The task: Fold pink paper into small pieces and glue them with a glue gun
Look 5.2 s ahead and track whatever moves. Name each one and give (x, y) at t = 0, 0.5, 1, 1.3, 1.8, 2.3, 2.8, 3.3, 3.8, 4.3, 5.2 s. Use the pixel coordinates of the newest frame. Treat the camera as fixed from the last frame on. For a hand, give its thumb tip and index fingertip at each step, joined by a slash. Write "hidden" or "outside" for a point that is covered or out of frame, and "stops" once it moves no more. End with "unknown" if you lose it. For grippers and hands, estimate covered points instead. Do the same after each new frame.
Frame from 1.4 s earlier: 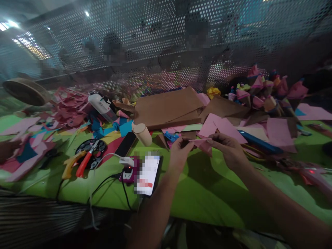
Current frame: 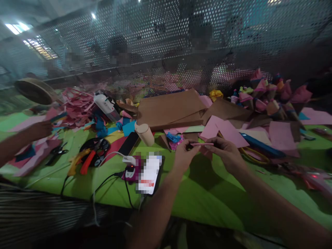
left hand: (201, 146)/(199, 145) (202, 147)/(199, 145) (203, 147)/(200, 145) (203, 144)/(198, 143) (202, 142)/(196, 142) (199, 141)/(195, 142) (202, 143)/(197, 142) (199, 141)/(193, 142) (197, 140)/(192, 142) (198, 140)/(193, 143) (199, 142)/(194, 144)

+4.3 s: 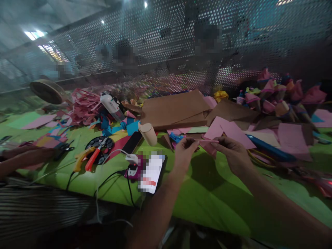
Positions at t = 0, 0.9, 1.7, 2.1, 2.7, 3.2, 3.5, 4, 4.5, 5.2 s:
small folded pink paper: (208, 144) (206, 144) (206, 146) (205, 147) (204, 146) (200, 142) (200, 140) (203, 141) (205, 143) (206, 143)
left hand: (201, 140)/(196, 143) (203, 142)/(197, 144) (206, 145)/(202, 145) (205, 145)/(202, 145) (206, 145)/(201, 144) (203, 142)/(199, 142) (204, 142)/(199, 143) (206, 144)/(203, 146) (202, 141)/(197, 143) (199, 139)/(194, 142)
right hand: (211, 143)/(211, 143) (209, 144)/(209, 143) (208, 146)/(208, 146) (207, 145)/(207, 145) (208, 144)/(209, 144) (204, 148)/(205, 145) (204, 147)/(205, 147) (206, 145)/(207, 145) stops

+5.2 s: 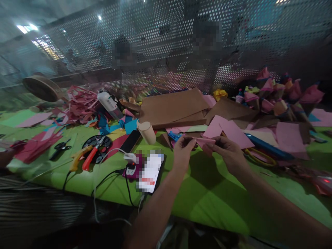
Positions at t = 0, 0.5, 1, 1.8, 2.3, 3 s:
left hand: (198, 138)/(193, 141) (199, 137)/(193, 140) (198, 138)/(194, 141) (201, 140)/(196, 142) (203, 141)/(197, 142) (204, 142)/(199, 143)

